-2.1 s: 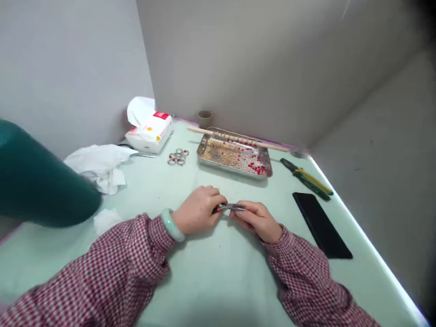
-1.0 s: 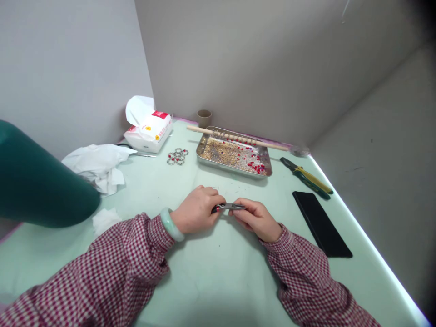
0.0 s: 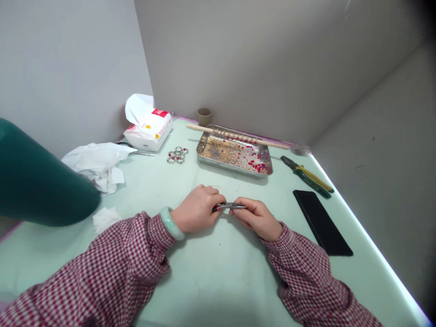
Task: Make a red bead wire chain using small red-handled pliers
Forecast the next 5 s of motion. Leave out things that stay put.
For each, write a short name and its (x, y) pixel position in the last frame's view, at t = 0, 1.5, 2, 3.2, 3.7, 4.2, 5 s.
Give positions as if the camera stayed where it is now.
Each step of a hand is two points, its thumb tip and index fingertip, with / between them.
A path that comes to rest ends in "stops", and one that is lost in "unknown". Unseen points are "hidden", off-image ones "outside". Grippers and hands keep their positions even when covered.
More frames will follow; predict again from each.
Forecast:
right hand: (233, 210)/(231, 215) (236, 212)/(233, 223) (235, 213)/(233, 224) (234, 212)/(232, 222) (234, 210)/(231, 218) (234, 211)/(229, 218) (236, 203)/(229, 209)

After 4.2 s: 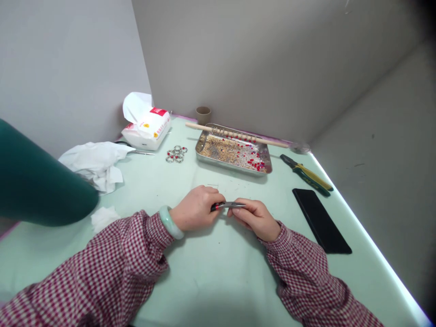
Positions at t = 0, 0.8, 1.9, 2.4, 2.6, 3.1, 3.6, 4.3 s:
small beaded wire ring: (230, 210) (231, 202) stops
left hand: (221, 206)/(223, 211) (220, 203)/(222, 203) (220, 202)/(225, 199) (221, 203)/(226, 198) stops
right hand: (233, 209)/(228, 216) (235, 202)/(228, 208) (236, 201)/(230, 206) (236, 201)/(231, 207) (236, 201)/(231, 207) (236, 201)/(231, 206) (236, 200)/(232, 207) (234, 201)/(227, 205)

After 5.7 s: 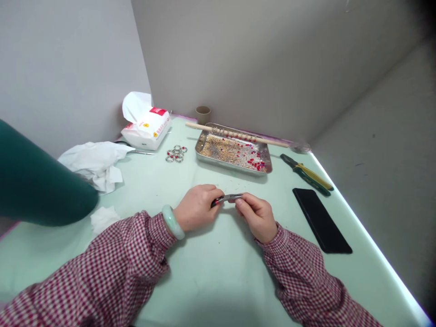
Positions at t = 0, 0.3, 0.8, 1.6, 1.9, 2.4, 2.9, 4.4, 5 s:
right hand: (237, 200)/(231, 205) (238, 200)/(232, 205) (238, 200)/(234, 207) (238, 200)/(236, 211) (238, 200)/(233, 208) (234, 203)/(233, 215) (239, 200)/(231, 206) (240, 204)/(234, 213) (239, 206)/(235, 216)

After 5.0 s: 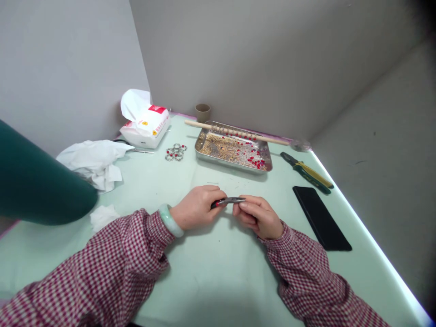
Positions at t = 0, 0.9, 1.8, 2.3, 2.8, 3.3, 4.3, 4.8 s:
right hand: (239, 204)/(235, 214) (239, 203)/(235, 214) (235, 198)/(228, 203) stops

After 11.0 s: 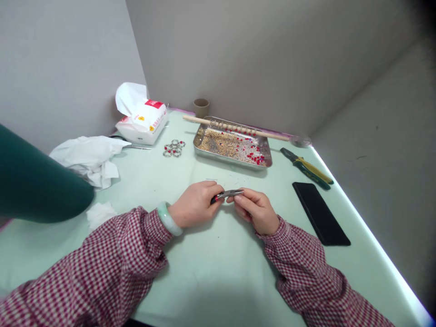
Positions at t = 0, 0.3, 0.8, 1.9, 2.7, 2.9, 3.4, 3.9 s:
right hand: (236, 196)/(229, 202) (237, 199)/(232, 208) (240, 205)/(237, 215) stops

